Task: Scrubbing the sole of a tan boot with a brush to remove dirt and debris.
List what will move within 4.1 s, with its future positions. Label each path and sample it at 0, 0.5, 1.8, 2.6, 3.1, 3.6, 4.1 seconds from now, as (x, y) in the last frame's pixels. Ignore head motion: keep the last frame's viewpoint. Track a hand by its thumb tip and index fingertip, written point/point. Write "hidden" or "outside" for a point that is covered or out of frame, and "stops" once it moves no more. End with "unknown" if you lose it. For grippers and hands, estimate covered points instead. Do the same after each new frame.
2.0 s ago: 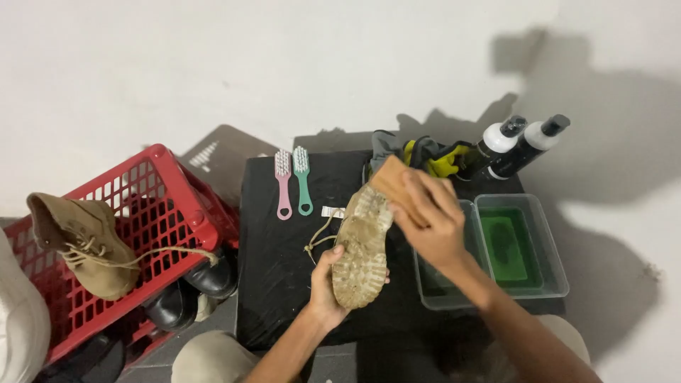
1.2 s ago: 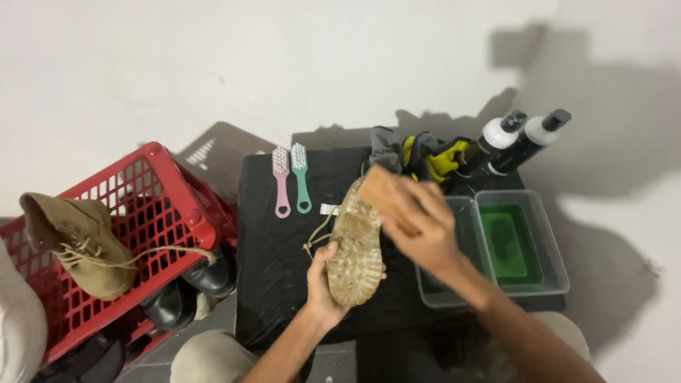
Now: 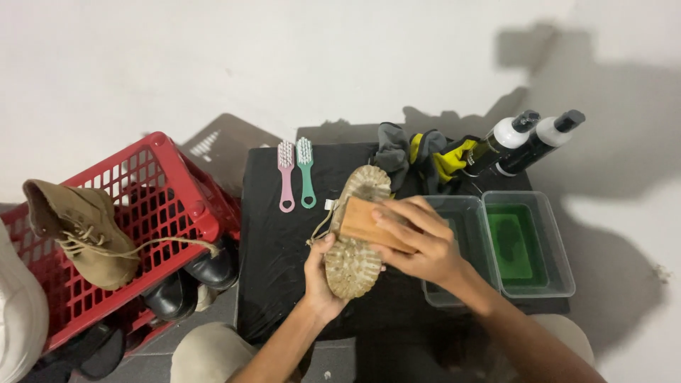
tan lace-up boot: (358, 232) (346, 222) (349, 224) (352, 226) (350, 225) (352, 225) (359, 229)
wooden scrub brush: (378, 224) (358, 253) (365, 252) (368, 247) (362, 252) (357, 267) (399, 201)
left hand: (333, 235)/(358, 227) (320, 221)/(350, 224) (324, 228)/(354, 227) (326, 224)/(355, 228) (327, 225)/(353, 228) (327, 228)/(350, 236) (340, 224)/(368, 226)
right hand: (369, 243)/(378, 214) (355, 276)/(355, 246) (350, 261)/(354, 241) (360, 262)/(358, 244) (352, 263)/(348, 244) (345, 277)/(348, 256) (385, 207)/(394, 185)

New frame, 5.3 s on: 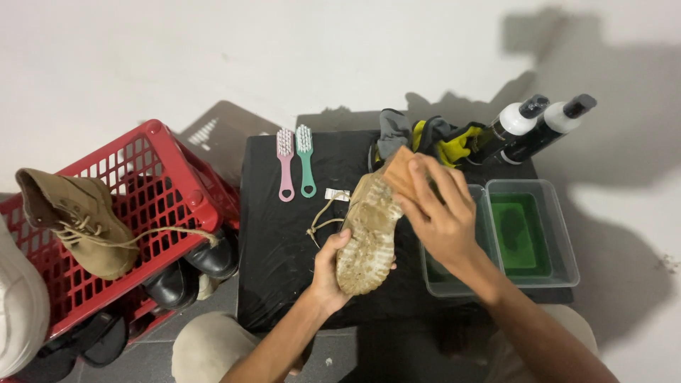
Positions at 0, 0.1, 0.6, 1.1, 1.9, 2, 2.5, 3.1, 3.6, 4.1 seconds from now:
tan lace-up boot: (370, 229) (369, 229) (371, 231) (372, 231) (367, 225) (367, 223) (352, 216) (342, 210) (341, 206) (349, 217)
wooden scrub brush: (413, 182) (393, 205) (388, 208) (403, 191) (377, 221) (386, 207) (363, 246) (355, 272) (363, 257) (353, 277)
left hand: (350, 224)/(379, 226) (349, 225)/(377, 228) (350, 227)/(378, 229) (354, 228)/(380, 230) (342, 229)/(367, 226) (344, 221)/(374, 219) (326, 219)/(356, 219) (314, 213)/(348, 210) (305, 205)/(346, 206) (323, 213)/(359, 227)
right hand: (398, 189)/(409, 164) (378, 213)/(383, 196) (380, 220)/(380, 204) (385, 202)/(391, 188) (366, 230)/(364, 212) (374, 217)/(374, 194) (352, 260)/(350, 239) (350, 290)/(341, 271) (356, 278)/(349, 254) (342, 298)/(336, 280)

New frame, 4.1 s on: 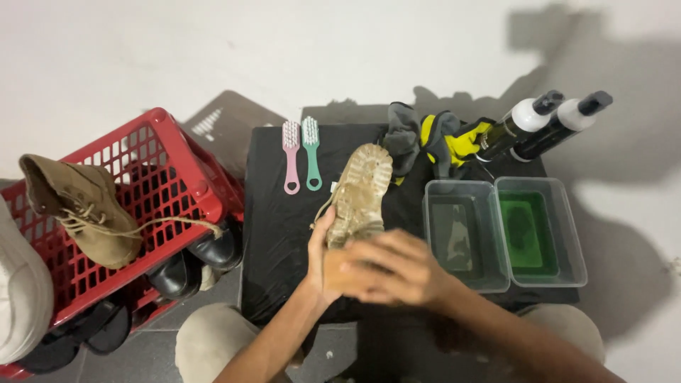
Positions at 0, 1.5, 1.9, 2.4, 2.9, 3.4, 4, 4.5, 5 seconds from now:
tan lace-up boot: (358, 211) (379, 226) (378, 223) (379, 222) (380, 224) (373, 218) (376, 219) (381, 224) (381, 227)
wooden scrub brush: (362, 272) (412, 188) (406, 194) (399, 206) (417, 186) (407, 196) (406, 201) (430, 176) (405, 202)
left hand: (331, 206)/(368, 221) (362, 220)/(388, 223) (361, 221)/(387, 224) (362, 222)/(384, 220) (366, 222)/(388, 223) (348, 209)/(378, 214) (356, 212)/(383, 215) (364, 216)/(389, 220) (359, 220)/(387, 223)
right hand: (351, 292)/(345, 275) (400, 192)/(408, 173) (393, 201)/(401, 181) (387, 215)/(390, 196) (407, 196)/(413, 174) (398, 202)/(404, 181) (394, 212)/(397, 193) (417, 181)/(429, 158) (393, 208)/(398, 188)

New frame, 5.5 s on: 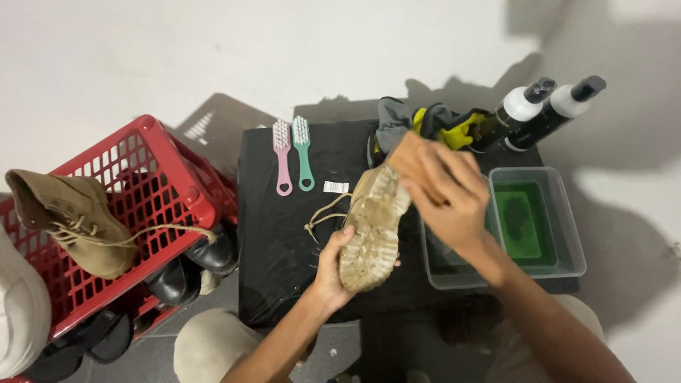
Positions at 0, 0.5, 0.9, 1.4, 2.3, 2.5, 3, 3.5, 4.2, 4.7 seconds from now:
tan lace-up boot: (376, 223) (371, 226) (370, 225) (366, 221) (360, 221) (367, 223) stops
wooden scrub brush: (419, 168) (397, 189) (390, 197) (421, 180) (400, 202) (417, 176) (410, 177) (404, 177) stops
left hand: (355, 217)/(380, 220) (353, 220)/(378, 223) (349, 214)/(377, 215) (345, 216)/(374, 216) (339, 212)/(369, 211) (347, 217)/(375, 217) (349, 227)/(378, 220) (347, 225)/(377, 219) (348, 232)/(382, 223) (347, 231)/(377, 218)
right hand: (408, 174)/(418, 151) (384, 198)/(390, 178) (376, 205)/(378, 184) (402, 188)/(413, 162) (383, 211)/(385, 193) (402, 181)/(413, 156) (395, 186)/(406, 159) (391, 193)/(393, 163) (397, 193)/(405, 172) (394, 196)/(402, 171)

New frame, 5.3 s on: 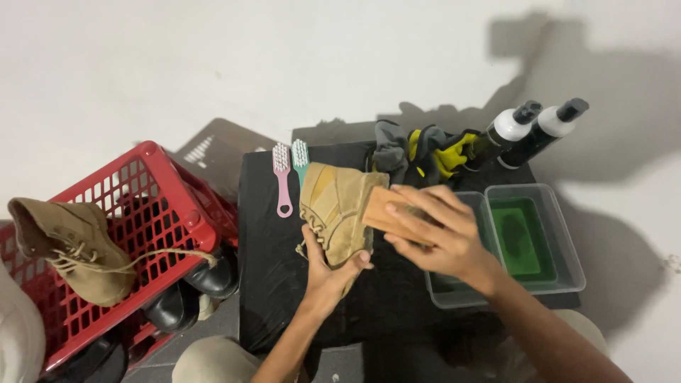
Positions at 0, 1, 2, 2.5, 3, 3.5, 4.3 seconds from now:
wooden scrub brush: (401, 216) (393, 233) (412, 194) (400, 209) (393, 230) (413, 197) (414, 188)
left hand: (364, 253)/(304, 220) (378, 256)/(336, 217) (370, 252)/(319, 210) (385, 260)/(342, 221) (391, 261)/(348, 222) (386, 253)/(343, 221) (379, 254)/(333, 218)
right hand: (385, 230)/(389, 207) (380, 248)/(377, 232) (396, 206)/(402, 182) (386, 225)/(385, 206) (381, 243)/(376, 229) (399, 206)/(396, 189) (404, 195)/(404, 177)

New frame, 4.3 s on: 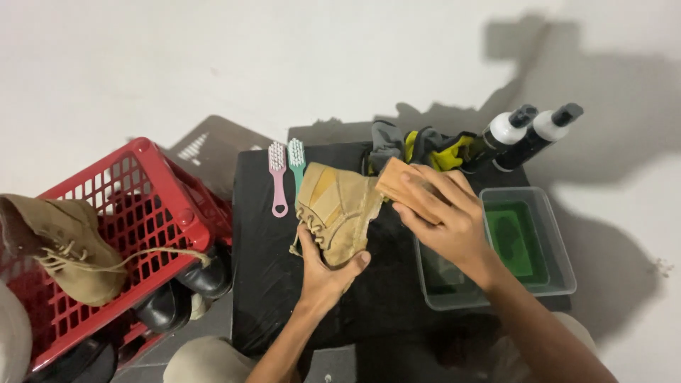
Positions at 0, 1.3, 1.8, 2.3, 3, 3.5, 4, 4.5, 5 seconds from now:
wooden scrub brush: (411, 190) (399, 208) (390, 224) (400, 212) (385, 231) (409, 200) (412, 200) (410, 194) (417, 192)
right hand: (400, 197)/(401, 180) (385, 223)/(387, 206) (379, 235)/(374, 220) (387, 225)/(385, 210) (375, 242)/(370, 228) (395, 206)/(398, 193) (399, 212)/(399, 194) (399, 199)/(400, 179) (407, 201)/(406, 184)

